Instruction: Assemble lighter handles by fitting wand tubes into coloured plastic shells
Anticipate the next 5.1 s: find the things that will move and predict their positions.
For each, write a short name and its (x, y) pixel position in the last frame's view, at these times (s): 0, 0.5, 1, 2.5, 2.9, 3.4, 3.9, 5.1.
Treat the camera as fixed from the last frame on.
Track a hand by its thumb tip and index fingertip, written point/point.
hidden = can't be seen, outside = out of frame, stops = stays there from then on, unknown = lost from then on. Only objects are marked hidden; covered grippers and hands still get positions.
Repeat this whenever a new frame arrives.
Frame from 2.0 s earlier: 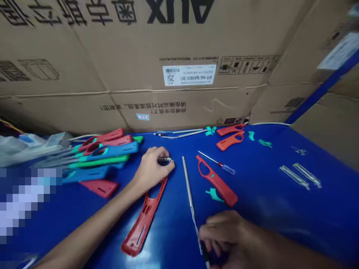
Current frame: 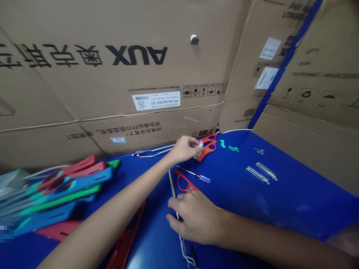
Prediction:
red plastic shell half: (127, 239) hidden hidden (106, 265) (109, 262) (133, 247) (165, 229) (158, 227)
red plastic shell half: (190, 186) (190, 186) (190, 186) (190, 186) (190, 186) (196, 195) (194, 198) (164, 217)
clear gas tank: (199, 149) (258, 163) (271, 173) hidden hidden hidden hidden hidden
metal wand tube with wires: (173, 191) hidden hidden (154, 156) (155, 159) (164, 155) stops
left hand: (206, 147)/(205, 146) (262, 165)/(258, 161) (269, 174)/(267, 174) (143, 218)/(151, 209) (142, 218)/(149, 206) (140, 216)/(150, 195) (153, 209)/(147, 199) (148, 221)/(153, 222)
right hand: (171, 216)/(175, 215) (176, 223)/(164, 213) unknown

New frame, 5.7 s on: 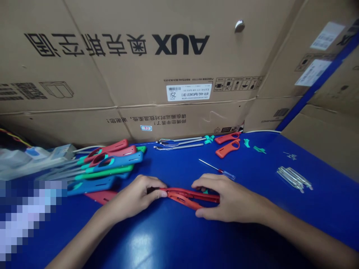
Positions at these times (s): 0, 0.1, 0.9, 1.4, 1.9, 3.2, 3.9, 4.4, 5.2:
red plastic shell half: (182, 200) (185, 202) (189, 207) (190, 217) (191, 223) (241, 160) (232, 159) stops
red plastic shell half: (192, 194) (191, 199) (191, 203) (193, 213) (194, 219) (241, 158) (232, 159) stops
green plastic trigger: (205, 192) (205, 192) (205, 192) (205, 192) (205, 192) (205, 192) (220, 193) (257, 143) hidden
left hand: (169, 192)/(169, 199) (169, 193)/(171, 197) (167, 184)/(166, 187) (173, 183)/(171, 183) (177, 180)/(175, 178) (184, 193)/(185, 188) (193, 210)/(201, 201) (193, 208)/(199, 206) (125, 164)/(136, 152)
right hand: (199, 213)/(192, 191) (199, 215)/(191, 200) (193, 204)/(191, 203) (196, 217)/(190, 211) (195, 229)/(191, 211) (248, 151)/(249, 155) (224, 208)/(217, 200) (253, 142)/(255, 146) (227, 149)/(226, 153)

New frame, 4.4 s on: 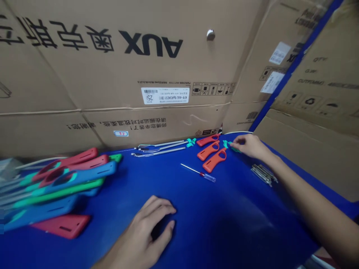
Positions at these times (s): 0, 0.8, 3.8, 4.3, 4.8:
metal wand tube with wires: hidden hidden (219, 203) (224, 202) (231, 202)
left hand: (173, 221)/(180, 216) (92, 179)/(107, 163) (204, 195)/(204, 204) unknown
right hand: (231, 144)/(233, 147) (206, 153)/(206, 157) (250, 219)/(237, 205) unknown

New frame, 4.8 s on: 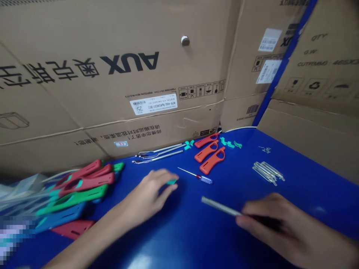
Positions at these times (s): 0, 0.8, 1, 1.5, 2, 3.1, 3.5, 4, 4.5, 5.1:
blue plastic shell half: hidden (243, 216) (184, 224) (145, 249) (148, 254) (131, 256) (131, 218) (106, 232) stops
blue plastic shell half: hidden (245, 210) (194, 215) (165, 247) (170, 252) (161, 261) (161, 252) (158, 258) (159, 254) (158, 250)
metal wand tube with wires: (220, 207) (221, 147) (202, 153) (180, 180) (172, 184) (173, 181) (175, 180) (174, 176) (178, 173) (179, 173)
clear gas tank: hidden hidden hidden hidden hidden (153, 268) (155, 262) (151, 267) (153, 262) (153, 257)
green plastic trigger: hidden (232, 198) hidden hidden hidden (162, 230) (162, 224) (163, 224) (157, 214) (155, 206)
left hand: (172, 186)/(178, 181) (197, 159)/(196, 169) (210, 205)/(203, 199) (172, 219)/(177, 214) (173, 224)/(185, 228) (162, 205)/(164, 214) (148, 204)/(152, 194) (163, 230)/(170, 223) (160, 221)/(165, 212) (156, 215)/(159, 197)
right hand: (243, 225)/(261, 239) (217, 142)/(219, 156) (195, 148)/(197, 160) (171, 186)/(174, 187) (159, 227)/(170, 221) (169, 208)/(170, 200) (167, 203)/(171, 196) (164, 203)/(169, 197) (168, 202)/(170, 198) (166, 199)/(172, 194)

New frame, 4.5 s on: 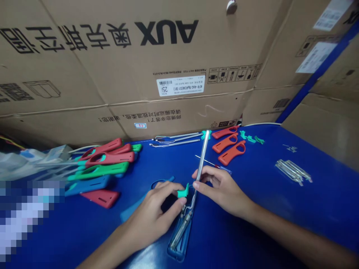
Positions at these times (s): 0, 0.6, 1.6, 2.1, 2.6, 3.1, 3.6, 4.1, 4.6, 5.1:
metal wand tube with wires: (203, 157) (204, 157) (211, 156) (204, 169) (202, 170) (201, 174) (201, 176) (200, 173) stops
clear gas tank: (180, 233) (181, 229) (191, 223) (176, 212) (176, 214) (178, 215) (175, 222) (170, 194) (181, 190) (194, 198)
green plastic trigger: (183, 193) (180, 185) stops
left hand: (183, 199)/(186, 193) (177, 194)/(181, 178) (185, 208)/(182, 204) (182, 209)/(183, 212) (180, 216)/(183, 214) (189, 214)/(187, 222) (187, 223)/(177, 237) (178, 200)/(179, 195) (191, 195)/(186, 193) (198, 212)/(193, 199)
right hand: (193, 184)/(193, 180) (193, 179)/(195, 177) (200, 175)/(201, 171) (190, 181)/(201, 186) (196, 204)/(189, 203) (198, 212)/(195, 219) (198, 222)/(200, 233) (198, 210)/(196, 216) (183, 214)/(189, 204) (195, 210)/(195, 203)

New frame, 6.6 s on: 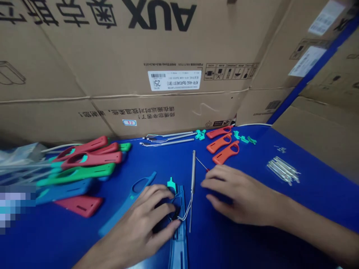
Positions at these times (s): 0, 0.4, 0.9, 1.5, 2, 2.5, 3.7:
blue plastic shell half: (126, 205) (126, 205) (126, 205) (136, 189) (143, 192) (150, 182) (147, 190)
blue plastic shell half: (179, 235) (179, 235) (179, 235) (179, 235) (179, 235) (179, 235) (165, 219)
metal wand tube with wires: (193, 173) (188, 171) (189, 176) (170, 150) (177, 144) stops
green plastic trigger: (171, 185) (171, 185) (171, 185) (171, 185) (171, 186) (225, 132) hidden
left hand: (174, 219)/(177, 213) (170, 221)/(171, 216) (159, 203)/(162, 202) (144, 182)/(140, 184) (149, 190)/(151, 186) (156, 195)/(161, 181) (149, 181)/(149, 187)
right hand: (212, 194)/(203, 191) (198, 194)/(182, 190) (202, 178)/(184, 178) (167, 152)/(166, 153) (162, 182)/(167, 173) (228, 136)/(223, 134) (185, 208)/(181, 205)

